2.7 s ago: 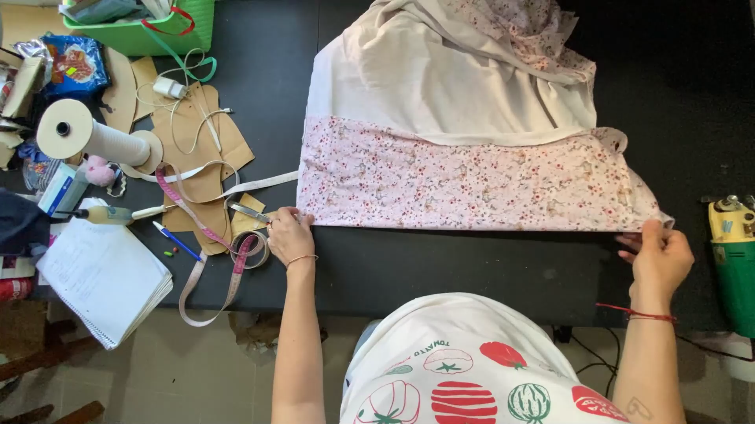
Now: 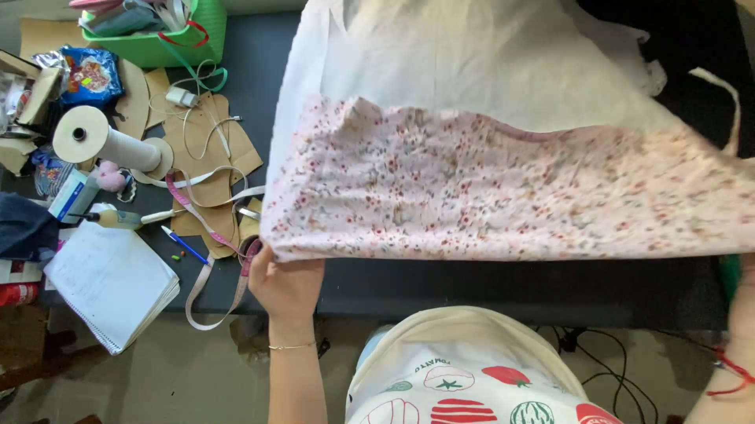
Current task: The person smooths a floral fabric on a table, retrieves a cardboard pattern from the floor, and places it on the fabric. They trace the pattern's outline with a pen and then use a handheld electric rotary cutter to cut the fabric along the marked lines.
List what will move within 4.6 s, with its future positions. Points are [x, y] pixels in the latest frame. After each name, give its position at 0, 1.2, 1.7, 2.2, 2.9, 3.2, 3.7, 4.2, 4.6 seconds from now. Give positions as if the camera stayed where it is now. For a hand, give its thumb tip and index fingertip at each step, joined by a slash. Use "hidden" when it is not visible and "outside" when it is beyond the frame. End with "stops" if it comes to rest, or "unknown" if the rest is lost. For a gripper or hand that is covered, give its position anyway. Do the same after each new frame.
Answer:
pink floral fabric: [495, 141] [484, 182] [489, 195] [483, 161] [485, 155] [481, 168] [480, 171] [485, 167] [493, 173]
left hand: [267, 248]/[275, 209] [351, 207]/[340, 203] [305, 299]/[305, 300] [314, 174]/[311, 170] [420, 247]/[402, 218] [332, 303]/[317, 293] [325, 287]/[314, 290] [310, 289]/[308, 295] [312, 302]/[300, 303]
right hand: [734, 257]/[750, 243] [588, 238]/[601, 221] unknown

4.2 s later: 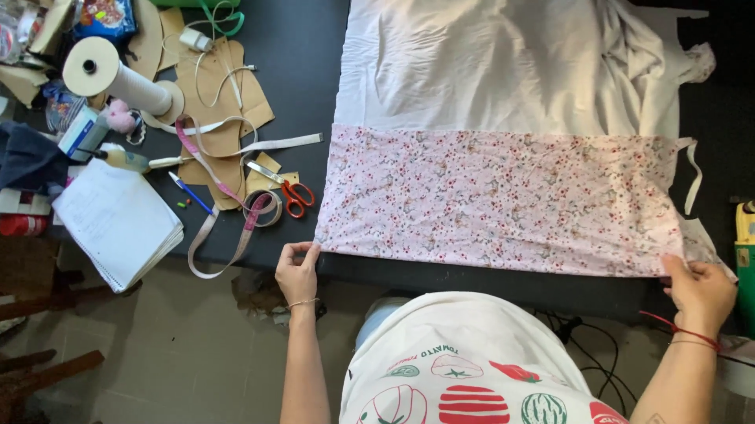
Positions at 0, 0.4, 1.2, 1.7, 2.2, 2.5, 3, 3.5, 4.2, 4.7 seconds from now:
pink floral fabric: [507, 139] [508, 149] outside stops
left hand: [315, 244]/[312, 250] [315, 258]/[303, 258] [473, 190]/[463, 157] [377, 233]/[354, 209] [307, 241]/[302, 208] [358, 198]/[369, 177] [420, 228]/[428, 197] [497, 414]/[495, 401] outside outside
right hand: [666, 256]/[681, 268] [671, 263]/[684, 282] [458, 203]/[469, 167] [390, 244]/[389, 203] [354, 234]/[350, 195] [361, 232]/[367, 202] [415, 391]/[421, 380] outside outside outside

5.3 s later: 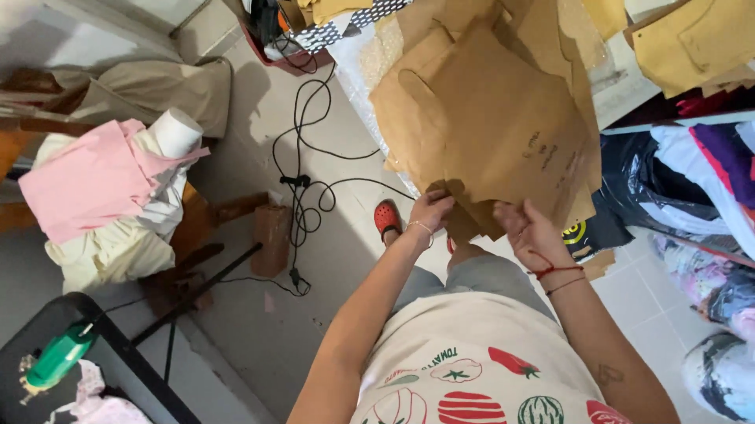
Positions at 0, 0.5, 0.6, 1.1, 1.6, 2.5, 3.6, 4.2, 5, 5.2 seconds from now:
stack of large labeled cardboard patterns: [507, 130] [514, 128] [515, 117] [525, 97] [551, 97] [486, 138] [487, 132] [527, 110] [512, 126] [529, 112]
left hand: [455, 199]/[443, 191] [463, 190]/[457, 179] [451, 198]/[434, 190] [473, 209]/[469, 174] [429, 208]/[417, 197] [429, 199]/[425, 201] [438, 211]/[432, 205] [489, 179]/[482, 156] [459, 161]/[476, 161] [512, 150]/[510, 141]
right hand: [525, 195]/[502, 201] [470, 214]/[484, 155] [473, 208]/[481, 157] [517, 176]/[518, 134] [573, 156]/[578, 142] [482, 208]/[479, 180] [474, 211]/[474, 183] [551, 170]/[564, 152] [492, 198]/[516, 169] [501, 197]/[523, 156]

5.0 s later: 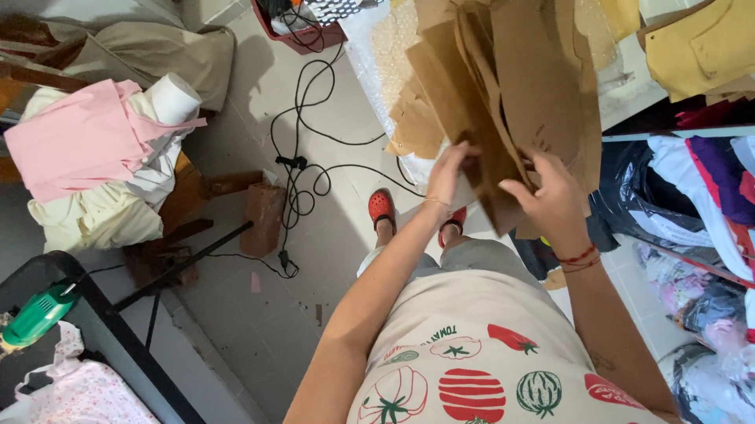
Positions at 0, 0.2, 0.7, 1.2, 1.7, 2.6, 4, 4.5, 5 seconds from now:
stack of large labeled cardboard patterns: [525, 106] [544, 94] [587, 70] [578, 57] [577, 54] [606, 49] [598, 63] [596, 72] [602, 85]
bunch of narrow cardboard patterns: [415, 118] [415, 118] [464, 56] [465, 49] [473, 43] [492, 27] [405, 93] [413, 97] [386, 127]
left hand: [465, 144]/[481, 146] [520, 135]/[517, 127] [442, 119]/[426, 108] [430, 112]/[403, 94] [446, 116]/[432, 106] [452, 106]/[444, 95] [397, 163]/[386, 151] [413, 158]/[395, 145] [388, 177]/[373, 168]
right hand: [496, 180]/[522, 153] [504, 182]/[530, 142] [554, 148]/[562, 132] [529, 127]/[538, 112] [535, 124]/[544, 124] [551, 125]/[581, 122] [549, 133]/[561, 134] [568, 135]/[570, 114] [542, 146]/[554, 125]

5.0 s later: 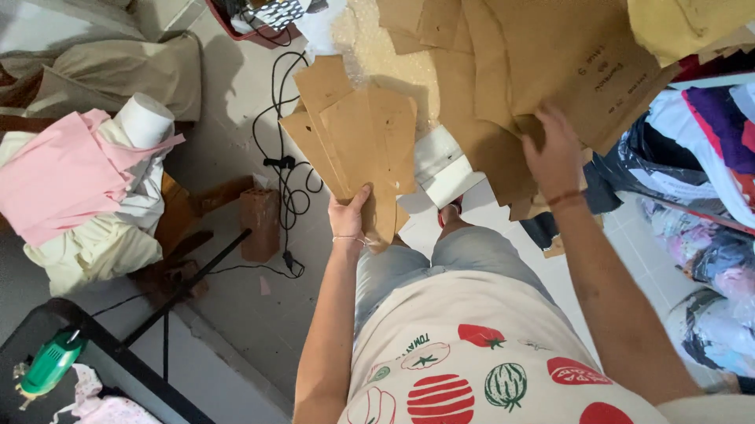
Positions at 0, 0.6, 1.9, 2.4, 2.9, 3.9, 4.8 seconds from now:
stack of large labeled cardboard patterns: [584, 65] [567, 52] stops
bunch of narrow cardboard patterns: [354, 147] [342, 155] [300, 170] [306, 154] [302, 162] [270, 187] [269, 194]
long curved cardboard pattern: [472, 124] [462, 129] [344, 180] [361, 185] [347, 162] [318, 179] [308, 182]
small creased cardboard sleeve pattern: hidden hidden hidden [377, 123] [382, 157] [328, 197] [321, 196]
wide rounded cardboard pattern: [419, 24] [419, 24] [419, 24] [419, 24] [419, 24] [419, 24] [403, 105]
left hand: [370, 187]/[353, 179] [362, 195]/[345, 189] [333, 212]/[320, 202] [348, 195]/[337, 191] [351, 204]/[340, 198] [316, 223]/[304, 213] [316, 219]/[299, 216]
right hand: [526, 135]/[537, 112] [489, 179]/[504, 173] [442, 37]/[433, 12] [434, 146]/[445, 137] [434, 176]/[442, 155] [433, 75]/[420, 61] [409, 151]/[416, 139]

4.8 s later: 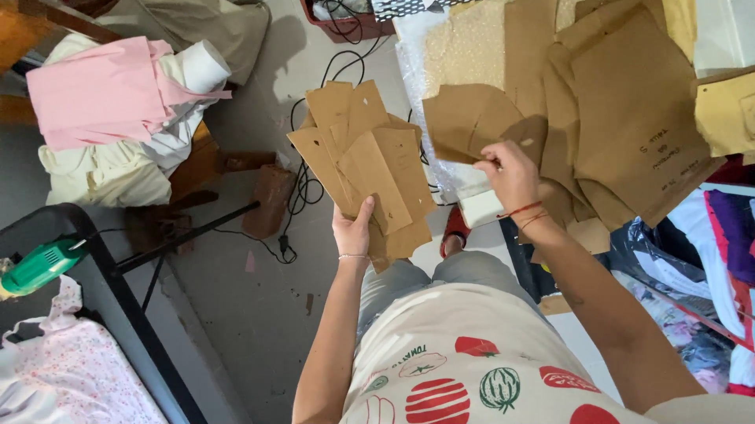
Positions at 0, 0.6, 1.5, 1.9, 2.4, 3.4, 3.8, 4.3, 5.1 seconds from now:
bunch of narrow cardboard patterns: [340, 159] [337, 158] [271, 154] [202, 216] [203, 421] outside outside outside outside
long curved cardboard pattern: [380, 159] [381, 162] [324, 134] [302, 153] [227, 321] outside outside outside outside
small creased cardboard sleeve pattern: [387, 177] [387, 179] [405, 173] [349, 183] [299, 312] outside outside outside outside
left hand: [376, 195]/[359, 189] [373, 197]/[357, 190] [306, 205]/[295, 201] [243, 254]/[239, 252] [268, 423]/outside outside outside outside outside
right hand: [472, 162]/[483, 153] [487, 145]/[482, 146] [398, 181]/[400, 174] [339, 201]/[347, 191] [291, 342]/[281, 328] outside outside outside outside

